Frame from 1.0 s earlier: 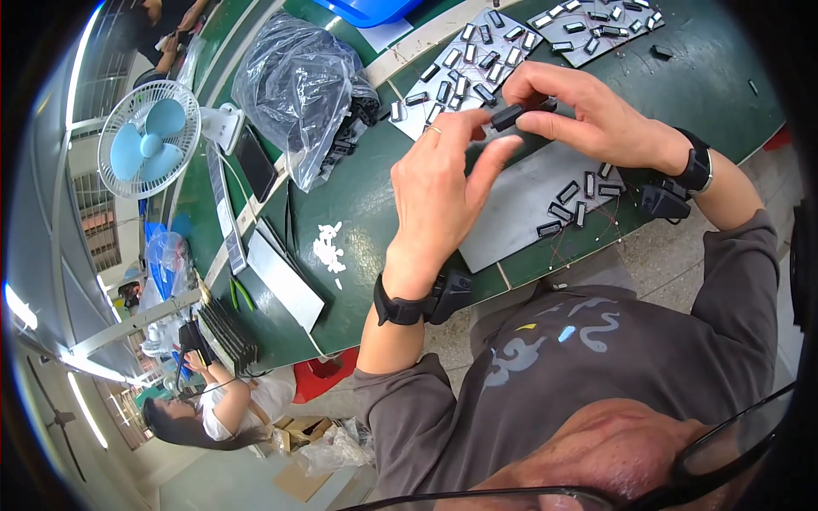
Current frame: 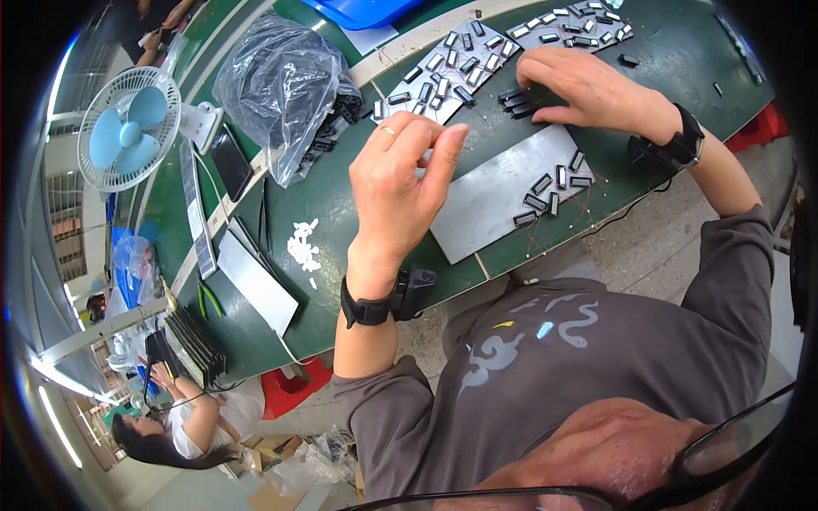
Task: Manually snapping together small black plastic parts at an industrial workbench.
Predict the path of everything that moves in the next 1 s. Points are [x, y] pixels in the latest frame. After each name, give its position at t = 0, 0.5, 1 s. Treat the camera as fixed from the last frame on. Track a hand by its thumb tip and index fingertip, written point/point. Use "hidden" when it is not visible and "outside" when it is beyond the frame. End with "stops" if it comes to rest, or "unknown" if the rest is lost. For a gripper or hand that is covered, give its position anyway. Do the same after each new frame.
small black plastic parts: [519, 103] [539, 111] outside
left hand: [461, 135]/[443, 146] [354, 243]/[356, 254] [359, 263]/[358, 274]
right hand: [545, 114]/[533, 89] [551, 117]/[515, 81] outside

